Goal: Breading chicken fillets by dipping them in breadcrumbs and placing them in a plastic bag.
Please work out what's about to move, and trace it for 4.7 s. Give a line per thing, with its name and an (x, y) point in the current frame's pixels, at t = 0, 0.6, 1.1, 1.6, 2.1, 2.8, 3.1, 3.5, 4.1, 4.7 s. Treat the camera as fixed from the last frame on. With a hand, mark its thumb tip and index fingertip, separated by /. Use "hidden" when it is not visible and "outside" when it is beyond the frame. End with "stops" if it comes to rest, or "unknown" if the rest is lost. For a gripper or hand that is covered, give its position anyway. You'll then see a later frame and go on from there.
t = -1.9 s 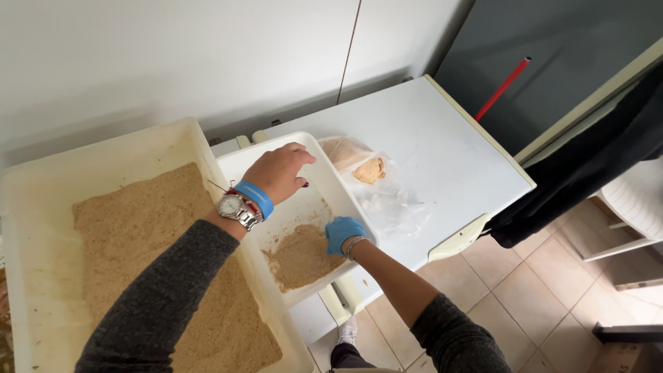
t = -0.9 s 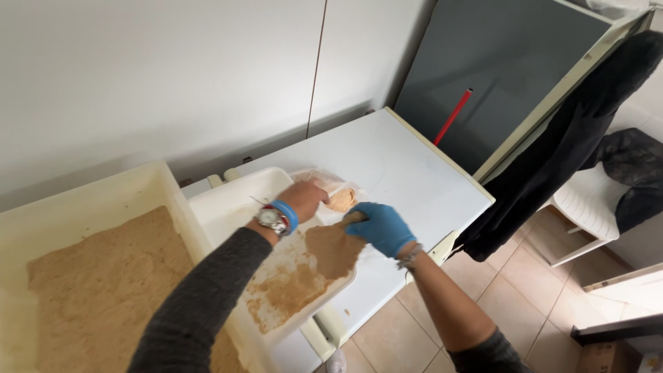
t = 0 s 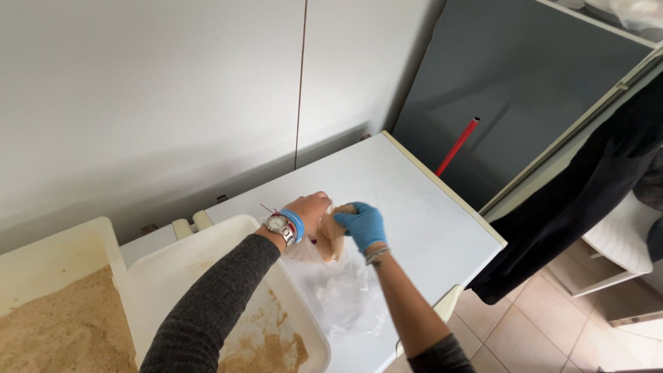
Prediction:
clear plastic bag of breaded fillets: (314, 240) (313, 222) (300, 229) (355, 205) (380, 215) outside hidden hidden hidden hidden
left hand: (315, 235)/(327, 207) (304, 223)/(319, 196) (318, 242)/(336, 213) (375, 215)/(387, 206) (363, 219)/(380, 207) outside outside outside outside outside
right hand: (337, 216)/(340, 211) (299, 231)/(302, 223) (309, 235)/(311, 219) (365, 225)/(367, 213) (373, 255)/(373, 240) outside outside outside outside outside

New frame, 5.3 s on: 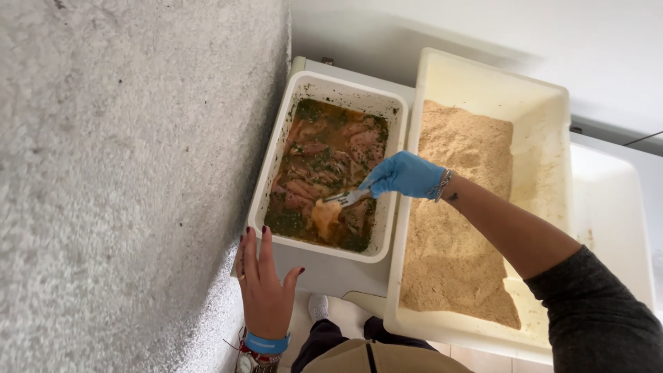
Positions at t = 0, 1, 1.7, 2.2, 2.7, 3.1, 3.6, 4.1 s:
metal fork: (351, 197) (448, 162) (471, 279) (456, 199) (472, 202) (484, 217) (483, 170) (349, 237)
marinated chicken fillet: (325, 216) (400, 198) (454, 244) (439, 237) (444, 232) (461, 234) (464, 221) (464, 221)
left hand: (302, 269)/(265, 229) (349, 349)/(310, 308) (345, 340)/(331, 298) (346, 328)/(335, 295) (344, 332)/(333, 300) (338, 334)/(325, 303) (337, 335)/(324, 306) (328, 320)/(324, 294)
right hand: (373, 189)/(366, 187) (468, 171)/(458, 164) (494, 271)/(504, 278) (474, 202)/(477, 206) (493, 197)/(495, 198) (502, 206)/(511, 208) (498, 181)/(503, 180) (360, 267)/(363, 262)

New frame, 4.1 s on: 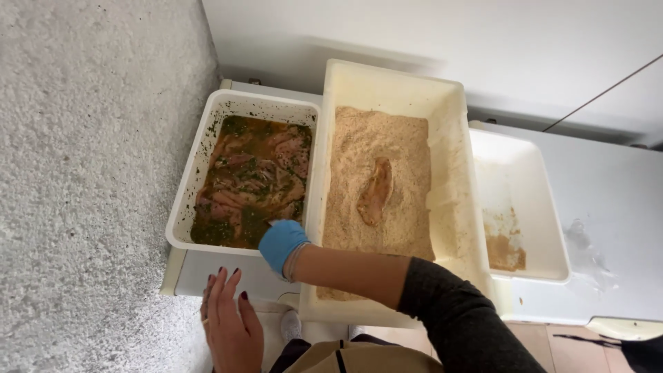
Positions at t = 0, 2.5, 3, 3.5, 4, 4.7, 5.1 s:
marinated chicken fillet: (375, 192) (375, 192) (364, 201) (369, 187) (359, 196) stops
left hand: (243, 297)/(236, 274) (298, 295)/(302, 284) (292, 299)/(301, 291) (298, 292)/(284, 267) (304, 287)/(306, 275) (301, 285)/(303, 270) (292, 289)/(284, 270)
right hand: (286, 251)/(288, 246) (359, 189)/(366, 192) (372, 169)/(375, 160) (375, 163)/(375, 153) (375, 246)/(373, 237) (366, 237)/(384, 205) (371, 151)/(373, 137)

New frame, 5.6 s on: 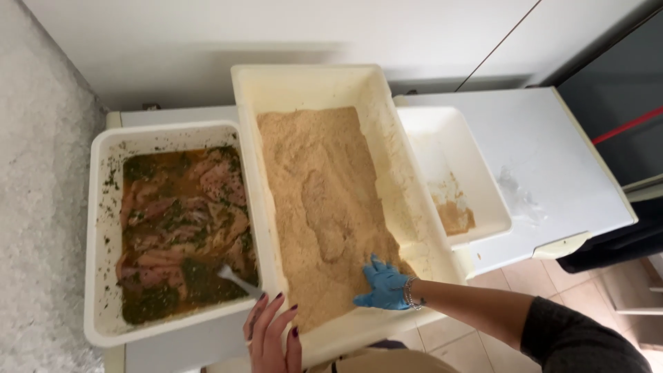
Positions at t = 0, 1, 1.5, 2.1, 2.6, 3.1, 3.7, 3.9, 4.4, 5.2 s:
marinated chicken fillet: (327, 216) (327, 216) (327, 216) (327, 216) (327, 216) (327, 216) (341, 239) (341, 221) stops
right hand: (355, 300)/(364, 253) (324, 248)/(327, 244) (314, 206)/(318, 208) (310, 151)/(305, 151) (310, 200)/(315, 202) (333, 262)/(336, 261) (342, 248)/(326, 237) (350, 212)/(338, 211) (326, 183)/(321, 174) (354, 238)/(353, 228)

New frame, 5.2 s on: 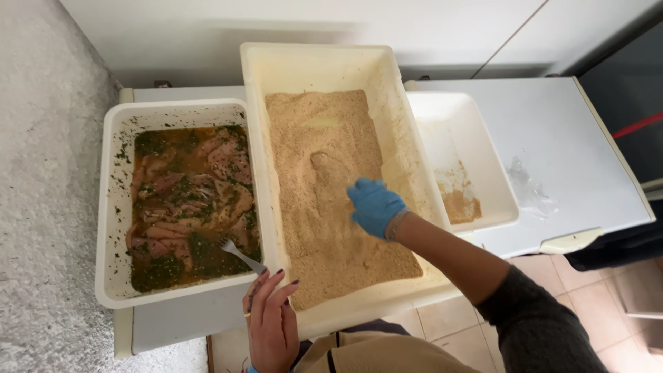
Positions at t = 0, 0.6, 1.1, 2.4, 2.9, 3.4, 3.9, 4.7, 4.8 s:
left hand: (284, 301)/(292, 285) (284, 309)/(292, 302) unknown
right hand: (355, 220)/(354, 211) (323, 225)/(327, 224) (314, 176)/(320, 179) (320, 214)/(328, 213) (324, 179)/(333, 168) (351, 185)/(332, 178) (304, 310)/(306, 272) (314, 241)/(321, 239) (309, 221)/(317, 219)

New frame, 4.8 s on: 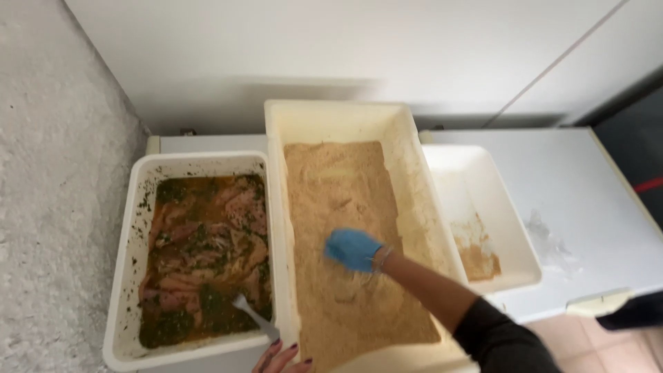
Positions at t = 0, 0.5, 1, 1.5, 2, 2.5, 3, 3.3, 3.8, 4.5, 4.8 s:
marinated chicken fillet: (352, 261) (352, 261) (352, 261) (352, 261) (352, 261) (352, 261) (350, 276) (358, 268) (432, 290) (558, 229) (481, 244)
right hand: (326, 262)/(334, 260) (338, 204)/(346, 208) (364, 282)/(365, 282) (328, 252)/(340, 252) (327, 222)/(340, 224) (344, 312)/(348, 292) (343, 286)/(329, 264) (364, 239)/(354, 231) (408, 234)/(405, 219) (519, 196)/(509, 188) (482, 222)/(480, 218)

